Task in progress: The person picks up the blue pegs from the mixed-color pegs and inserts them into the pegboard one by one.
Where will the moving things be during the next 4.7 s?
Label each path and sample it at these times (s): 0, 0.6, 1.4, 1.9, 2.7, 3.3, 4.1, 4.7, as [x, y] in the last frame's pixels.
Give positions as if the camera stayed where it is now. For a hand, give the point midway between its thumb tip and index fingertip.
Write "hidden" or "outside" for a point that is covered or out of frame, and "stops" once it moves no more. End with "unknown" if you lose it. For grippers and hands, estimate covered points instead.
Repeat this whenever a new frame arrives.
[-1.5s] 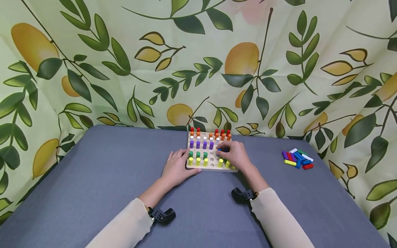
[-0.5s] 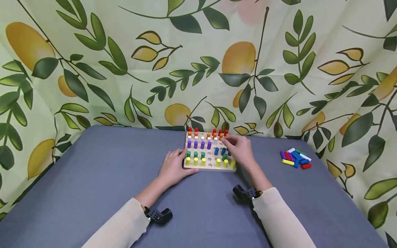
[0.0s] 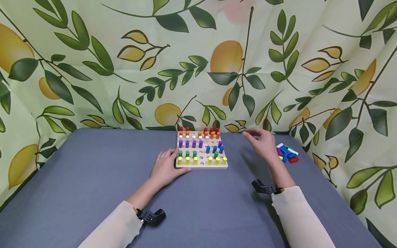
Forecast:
blue peg: [285, 158] hidden hidden hidden [282, 148] [275, 148] [242, 141] [209, 135]
right hand: [247, 132] [279, 147] [288, 154] [286, 154] [287, 147] [274, 147] [243, 138] [209, 133]

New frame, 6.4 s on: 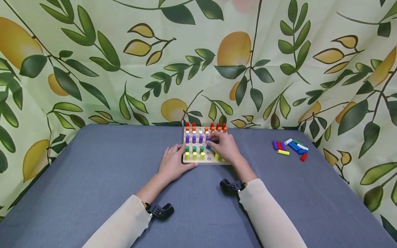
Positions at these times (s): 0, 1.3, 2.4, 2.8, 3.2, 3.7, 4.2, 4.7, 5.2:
right hand: [209, 142] [208, 145] [220, 134] [233, 131] [273, 133] [306, 140] [313, 147] [311, 149] [307, 151]

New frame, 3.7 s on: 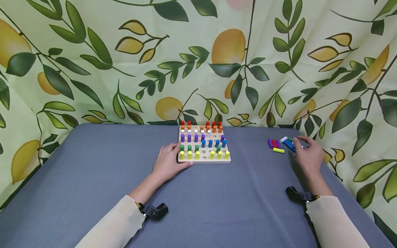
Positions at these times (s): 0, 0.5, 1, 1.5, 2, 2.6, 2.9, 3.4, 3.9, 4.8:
blue peg: [300, 149] [302, 149] [304, 149] [296, 149] [295, 149] [293, 150] [296, 149] [299, 145] [304, 143] [293, 131]
right hand: [300, 138] [308, 145] [305, 148] [302, 149] [300, 150] [296, 151] [299, 147] [304, 144] [307, 143] [299, 126]

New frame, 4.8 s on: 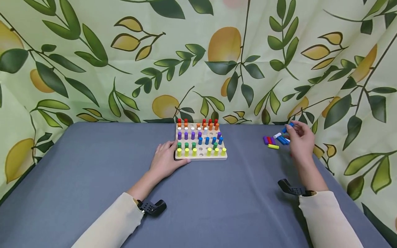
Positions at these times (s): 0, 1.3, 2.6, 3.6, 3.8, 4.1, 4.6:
blue peg: [288, 127] [212, 106] [198, 134] [194, 136] stops
right hand: [293, 123] [214, 101] [197, 132] [195, 135] [195, 136] [194, 138] [194, 139]

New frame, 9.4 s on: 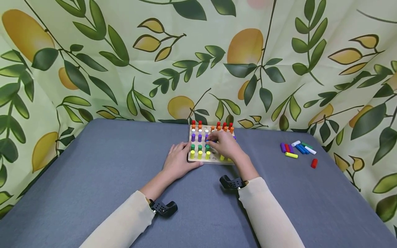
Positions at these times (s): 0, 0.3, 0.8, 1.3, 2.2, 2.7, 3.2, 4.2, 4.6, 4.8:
right hand: [208, 143] [208, 143] [215, 136] [241, 132] [304, 143] [320, 150] [311, 151] stops

